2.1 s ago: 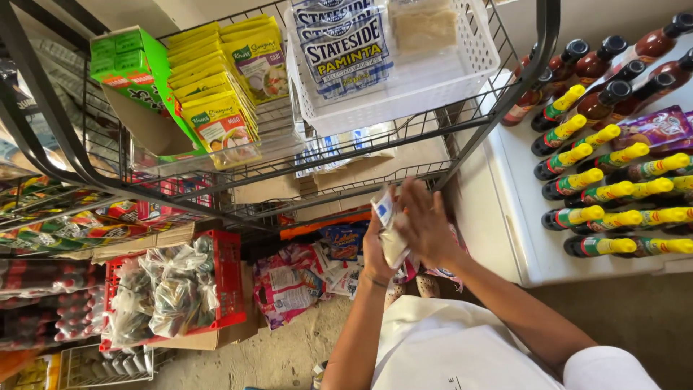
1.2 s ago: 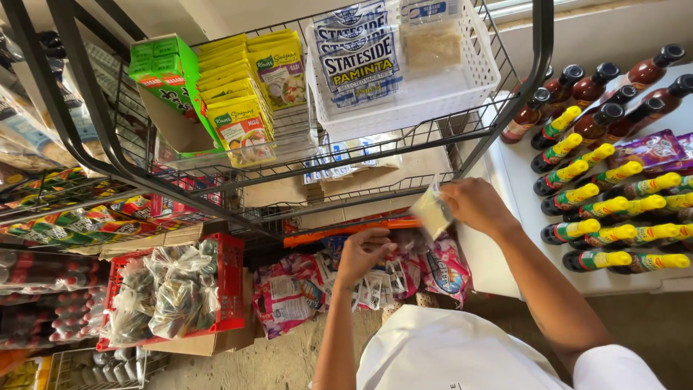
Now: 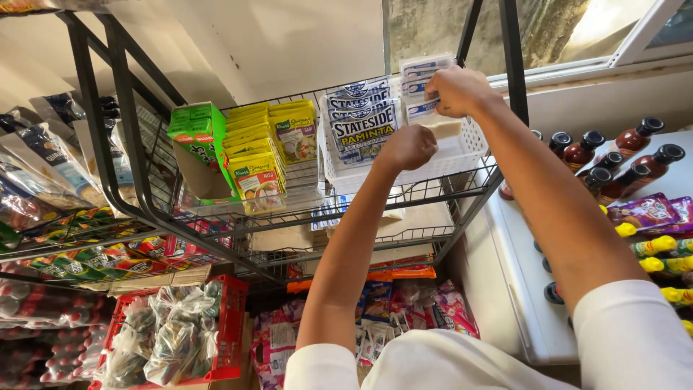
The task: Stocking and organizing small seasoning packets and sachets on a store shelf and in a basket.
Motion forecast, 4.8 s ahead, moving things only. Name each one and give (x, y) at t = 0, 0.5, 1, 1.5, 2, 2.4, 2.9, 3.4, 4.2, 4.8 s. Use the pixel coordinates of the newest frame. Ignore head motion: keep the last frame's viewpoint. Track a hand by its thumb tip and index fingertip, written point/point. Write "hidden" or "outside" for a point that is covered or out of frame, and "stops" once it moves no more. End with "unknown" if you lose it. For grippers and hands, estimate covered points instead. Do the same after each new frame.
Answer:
clear beige seasoning packet with blue-white label: (431, 117) (424, 105) (423, 105) (419, 103) (420, 102) (422, 102) (433, 111) stops
clear beige seasoning packet with blue-white label: hidden hidden hidden hidden hidden hidden hidden (394, 209) (379, 278) (387, 269)
left hand: (436, 147)/(435, 143) (445, 152)/(445, 125) (449, 148)/(442, 116) (447, 147)/(436, 119) (445, 141)/(435, 128) (443, 136)/(436, 128) (369, 191)/(369, 191) (366, 276)/(369, 274) (354, 263)/(373, 245) (359, 266)/(380, 246)
right hand: (440, 111)/(431, 99) (437, 102)/(428, 74) (438, 101)/(430, 83) (436, 95)/(429, 79) (439, 97)/(433, 57) (439, 98)/(435, 54) (407, 185)/(411, 186) (388, 233)/(397, 215) (377, 267)/(380, 234) (361, 311)/(355, 275)

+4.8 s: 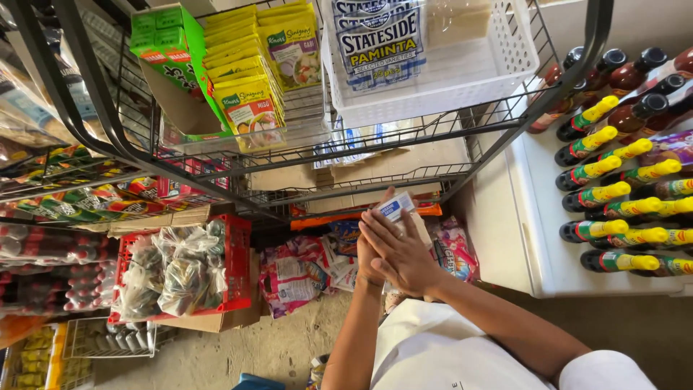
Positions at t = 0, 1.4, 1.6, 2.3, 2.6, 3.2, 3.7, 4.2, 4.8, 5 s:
clear beige seasoning packet with blue-white label: (398, 214) (461, 13) (451, 13) (439, 9) (443, 7) (441, 39) stops
clear beige seasoning packet with blue-white label: hidden hidden hidden hidden hidden hidden (397, 142) (349, 213) (362, 225) (349, 224)
left hand: (368, 213)/(391, 189) (454, 64)/(460, 55) (469, 65)/(467, 42) (468, 63)/(454, 52) (472, 57)/(456, 58) (387, 222)/(383, 209) (357, 242)/(355, 234) (333, 220)/(360, 204) (355, 227)/(374, 212) (340, 235)/(359, 218)
right hand: (372, 261)/(364, 223) (455, 8)/outside (451, 9)/outside outside outside (372, 206)/(374, 202) (396, 153)/(400, 153) (355, 253)/(343, 228) (359, 226)/(360, 190) (345, 255)/(336, 223)

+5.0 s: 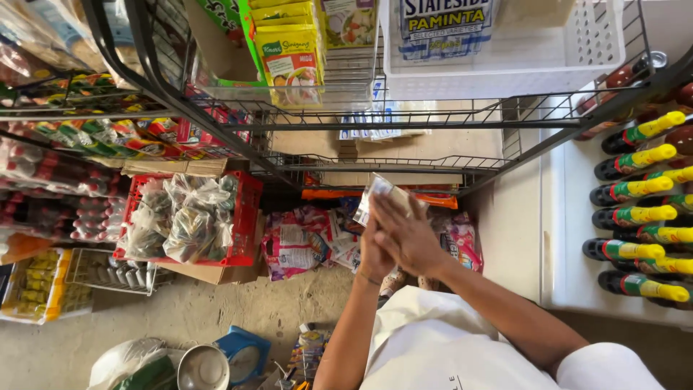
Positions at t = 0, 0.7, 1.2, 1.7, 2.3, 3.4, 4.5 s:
clear beige seasoning packet with blue-white label: (384, 200) (375, 223) (470, 218) outside outside outside (526, 21)
left hand: (371, 211)/(392, 197) (360, 216)/(383, 201) (475, 220)/(478, 214) (523, 59)/(508, 13) (530, 44)/(555, 27) (549, 40)/(549, 30) (377, 209)/(380, 206)
right hand: (378, 232)/(373, 197) (369, 230)/(371, 195) (483, 224)/(472, 181) outside outside outside (415, 133)/(420, 125)

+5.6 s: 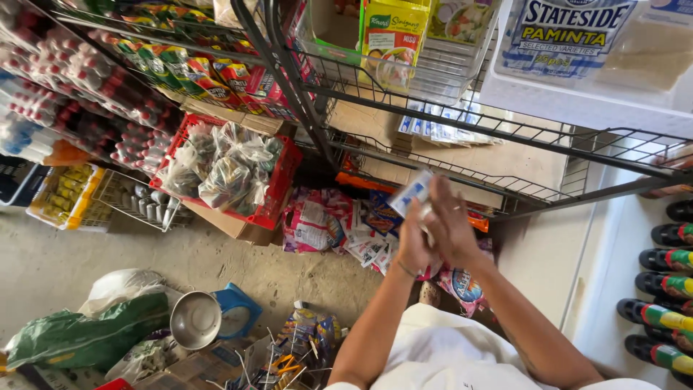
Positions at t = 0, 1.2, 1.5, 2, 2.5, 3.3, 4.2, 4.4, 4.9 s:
clear beige seasoning packet with blue-white label: (415, 200) (344, 252) (299, 284) (351, 269) (439, 236) outside outside outside outside
left hand: (411, 196)/(437, 187) (349, 261)/(361, 234) (302, 298)/(305, 269) (344, 276)/(343, 261) (423, 219)/(424, 223) outside outside/(684, 78) outside outside
right hand: (428, 217)/(430, 182) (344, 244)/(344, 208) (298, 294)/(289, 263) (329, 260)/(333, 215) (453, 206)/(466, 213) outside outside outside outside

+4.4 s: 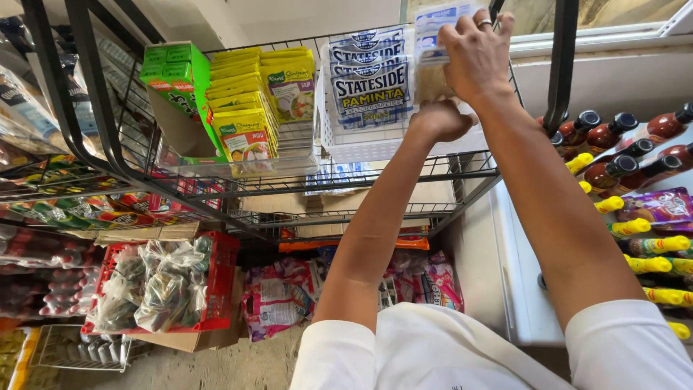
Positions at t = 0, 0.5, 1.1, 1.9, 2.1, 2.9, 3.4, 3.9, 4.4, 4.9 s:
clear beige seasoning packet with blue-white label: (433, 74) (436, 79) (424, 106) (424, 106) (424, 106) (424, 106) (424, 106) (424, 106) hidden hidden
clear beige seasoning packet with blue-white label: hidden hidden hidden (336, 237) (345, 247) (365, 277) (400, 246) (403, 206) (439, 86) (432, 91)
left hand: (475, 118)/(451, 98) (473, 110)/(460, 109) (328, 253)/(327, 273) (339, 245)/(338, 235) (333, 253)/(352, 242) (357, 265)/(366, 266) (345, 261)/(356, 266) (398, 210)/(399, 200) (439, 114)/(429, 111) (475, 123)/(449, 124)
right hand: (449, 66)/(445, 46) (450, 72)/(445, 21) (363, 230)/(366, 226) (346, 282)/(344, 273) (345, 279)/(340, 253) (358, 262)/(355, 256) (420, 240)/(414, 232) (430, 193)/(421, 177) (446, 78)/(445, 61) (442, 88)/(447, 47)

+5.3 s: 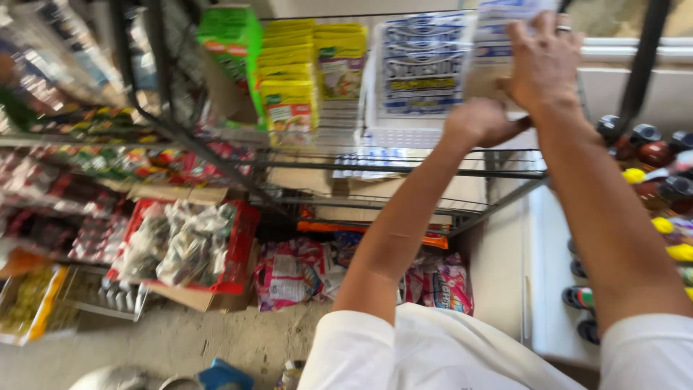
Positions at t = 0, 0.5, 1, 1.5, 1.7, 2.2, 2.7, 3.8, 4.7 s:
clear beige seasoning packet with blue-white label: (493, 70) hidden hidden hidden hidden (487, 87) (487, 87) (487, 87) hidden
clear beige seasoning packet with blue-white label: hidden hidden hidden hidden (365, 189) (381, 174) (376, 210) (366, 233) (489, 72)

